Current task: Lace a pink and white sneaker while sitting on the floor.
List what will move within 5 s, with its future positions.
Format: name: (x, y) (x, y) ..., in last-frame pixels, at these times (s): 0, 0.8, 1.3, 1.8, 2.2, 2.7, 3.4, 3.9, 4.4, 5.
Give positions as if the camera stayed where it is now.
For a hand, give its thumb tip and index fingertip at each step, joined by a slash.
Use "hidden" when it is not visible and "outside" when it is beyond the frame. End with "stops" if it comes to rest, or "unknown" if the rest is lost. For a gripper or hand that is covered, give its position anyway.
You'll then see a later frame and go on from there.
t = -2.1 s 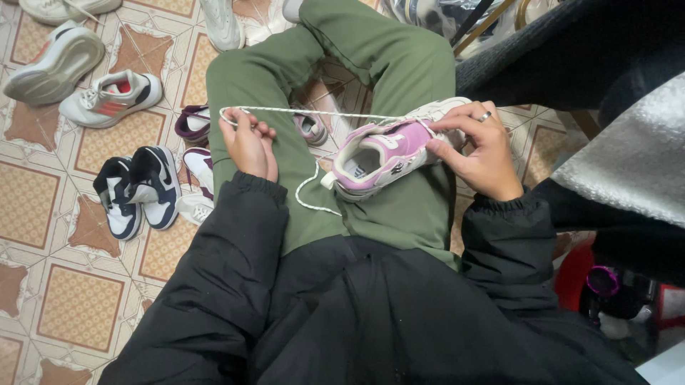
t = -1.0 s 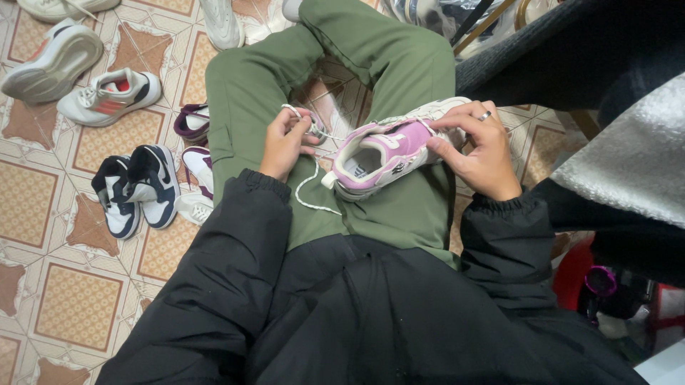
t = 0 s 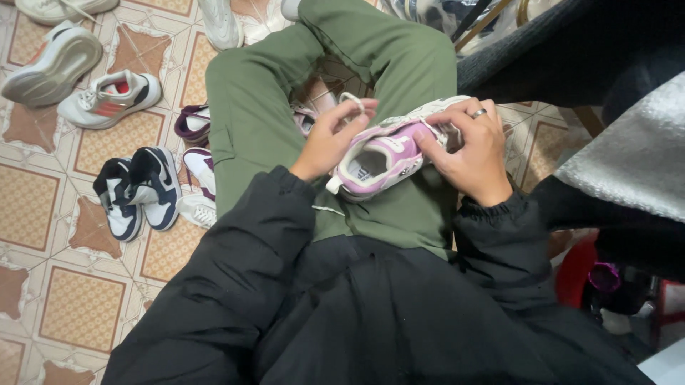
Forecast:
pink and white sneaker: (394, 152) (404, 159) (410, 163) (412, 165) (410, 166) (409, 166) (404, 157) (401, 156) (399, 157) (388, 145)
white shoelace: (359, 107) (383, 128) (396, 133) (397, 132) (401, 139) (390, 139) (394, 130) (386, 129) (378, 122) (420, 198)
left hand: (368, 120)/(378, 107) (382, 143)/(382, 143) (391, 148)/(390, 144) (396, 147)/(387, 148) (395, 152)/(386, 154) (381, 152)/(373, 163) (374, 125)/(374, 106) (378, 134)/(377, 134) (360, 118)/(365, 133) (431, 284)/(431, 279)
right hand: (415, 133)/(430, 124) (419, 147)/(426, 130) (422, 154)/(430, 135) (426, 156)/(434, 136) (421, 156)/(430, 138) (421, 152)/(427, 133) (441, 118)/(424, 114) (438, 121)/(421, 116) (432, 124)/(421, 119) (405, 158)/(407, 152)

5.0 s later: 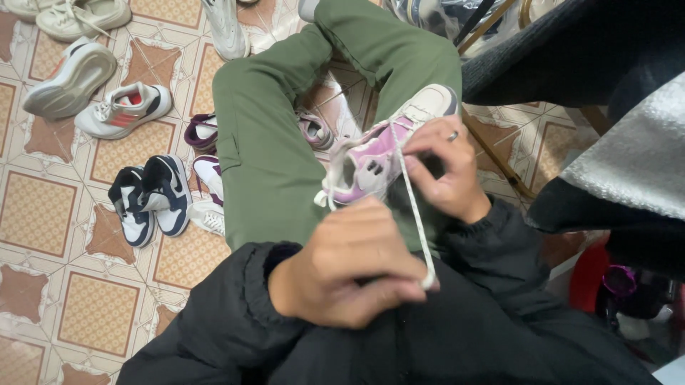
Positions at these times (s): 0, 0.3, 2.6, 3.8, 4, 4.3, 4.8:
pink and white sneaker: (387, 148) (387, 149) (349, 182) (341, 184) stops
white shoelace: (413, 203) (435, 234) (472, 175) (444, 170) stops
left hand: (426, 288)/(426, 283) (447, 330)/(445, 320) (325, 178)/(321, 163) (326, 170)/(321, 159) stops
right hand: (405, 159)/(407, 153) (396, 189)/(412, 169) (578, 188)/(572, 183) (374, 182)/(379, 189) (372, 182)/(377, 189) (370, 180)/(373, 186) (368, 182)/(369, 186)

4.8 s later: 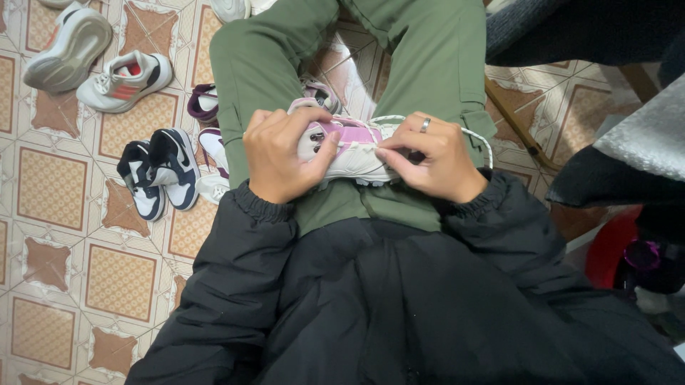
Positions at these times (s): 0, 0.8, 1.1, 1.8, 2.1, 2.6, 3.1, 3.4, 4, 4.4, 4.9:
white shoelace: (469, 132) (462, 129) (462, 128) (460, 127) (462, 127) (452, 125) (335, 122) (346, 134) (337, 128) (319, 138) (353, 138)
left hand: (335, 132)/(328, 121) (334, 131)/(328, 120) (335, 134)/(329, 123) (337, 133)/(332, 124) (349, 149)/(340, 130) (325, 139)/(329, 146) (297, 121)/(308, 116) (360, 151)/(343, 138) (344, 138)/(339, 150) (299, 123)/(312, 133) (361, 155)/(354, 152)
right hand: (381, 147)/(383, 152) (365, 147)/(364, 148) (360, 148)/(363, 148) (359, 147)/(367, 148) (358, 156)/(361, 160) (347, 154)/(354, 134) (360, 153)/(361, 152) (353, 159)/(350, 161) (350, 159)/(355, 151) (359, 153)/(359, 153) (356, 160)/(357, 159)

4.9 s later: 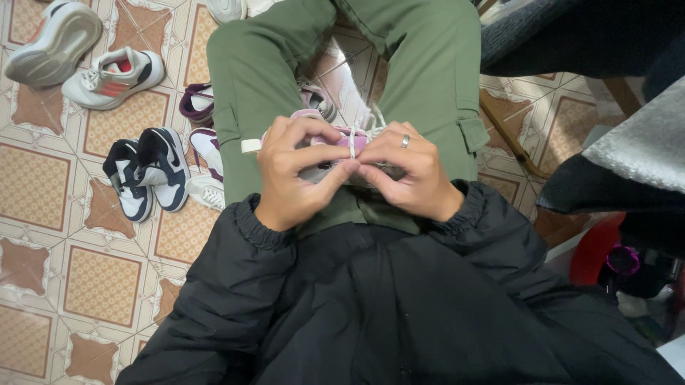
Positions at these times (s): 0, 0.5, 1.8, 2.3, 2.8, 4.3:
white shoelace: (352, 141) (323, 140) (332, 138) (324, 136) (352, 141) (340, 145)
left hand: (360, 158)/(354, 154) (304, 129)/(314, 131) (344, 140)/(343, 142) (327, 131)/(328, 133) (361, 155)/(349, 145) (334, 140)/(335, 149)

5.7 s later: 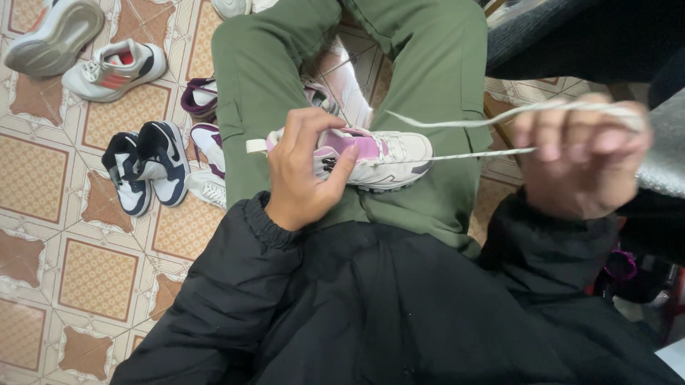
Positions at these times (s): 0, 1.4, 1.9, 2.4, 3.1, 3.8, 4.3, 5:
white shoelace: (498, 152) hidden hidden (505, 174) (400, 129) (466, 120) stops
left hand: (352, 150)/(340, 122) (359, 148)/(355, 148) (360, 150)/(353, 152) (355, 151)/(351, 151) (344, 149)/(348, 148) (340, 148)/(337, 141) stops

